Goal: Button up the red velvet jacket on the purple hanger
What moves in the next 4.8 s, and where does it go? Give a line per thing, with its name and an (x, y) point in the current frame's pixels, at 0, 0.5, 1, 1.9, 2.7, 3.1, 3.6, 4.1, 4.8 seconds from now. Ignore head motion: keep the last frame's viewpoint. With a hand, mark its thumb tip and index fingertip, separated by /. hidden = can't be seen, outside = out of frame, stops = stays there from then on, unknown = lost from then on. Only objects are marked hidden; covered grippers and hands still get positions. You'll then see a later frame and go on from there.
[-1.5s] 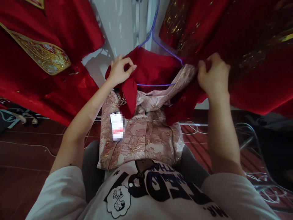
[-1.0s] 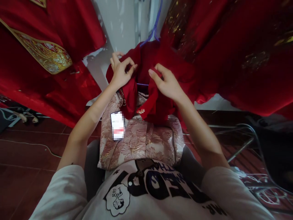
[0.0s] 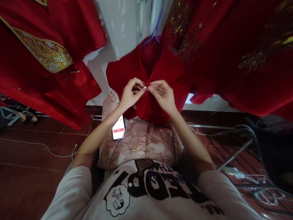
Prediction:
left hand: (143, 88)/(143, 87) (146, 89)/(145, 88) (145, 90)/(145, 91) (129, 89)/(133, 95) (131, 94)/(134, 94) (130, 93)/(132, 94) (131, 95)/(133, 94) stops
right hand: (149, 89)/(150, 85) (149, 85)/(148, 82) (147, 88)/(148, 81) (149, 104)/(145, 86) (161, 96)/(163, 87) (142, 100)/(144, 95) (136, 105)/(136, 98) (132, 108)/(131, 101) (135, 102)/(131, 102)

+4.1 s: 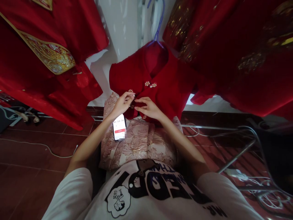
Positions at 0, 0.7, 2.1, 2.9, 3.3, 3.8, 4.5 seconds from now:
left hand: (132, 97)/(134, 95) (132, 97)/(134, 94) (130, 98)/(131, 95) (128, 102)/(130, 101) (131, 111)/(133, 108) stops
right hand: (134, 108)/(133, 102) (137, 102)/(133, 102) (131, 110)/(129, 98) (137, 105)/(133, 102) (145, 113)/(142, 111) (141, 114)/(142, 111) (138, 112)/(132, 111)

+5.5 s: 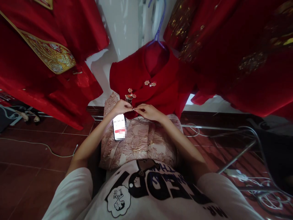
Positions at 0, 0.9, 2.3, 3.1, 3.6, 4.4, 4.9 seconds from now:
left hand: (132, 110)/(132, 110) (133, 112)/(133, 109) (131, 93)/(132, 94) (130, 96)/(130, 97) (135, 94)/(137, 98) (140, 90)/(144, 92) (157, 94)/(140, 83)
right hand: (136, 111)/(132, 112) (154, 94)/(150, 91) (155, 94)/(151, 92) (152, 86)/(148, 77) (147, 87)/(143, 82) (148, 84)/(145, 71) (153, 83)/(168, 72)

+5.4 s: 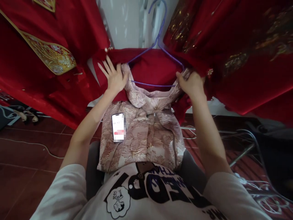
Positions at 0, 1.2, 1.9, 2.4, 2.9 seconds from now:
red velvet jacket: (152, 73) (157, 88) stops
left hand: (130, 69)/(122, 63) (120, 87)/(116, 86) (136, 90)/(137, 92) (134, 92)/(134, 95) (125, 75)/(123, 82)
right hand: (178, 74)/(185, 76) (196, 100)/(194, 93) (204, 89)/(200, 87) (205, 84)/(202, 80) (182, 66)/(183, 68)

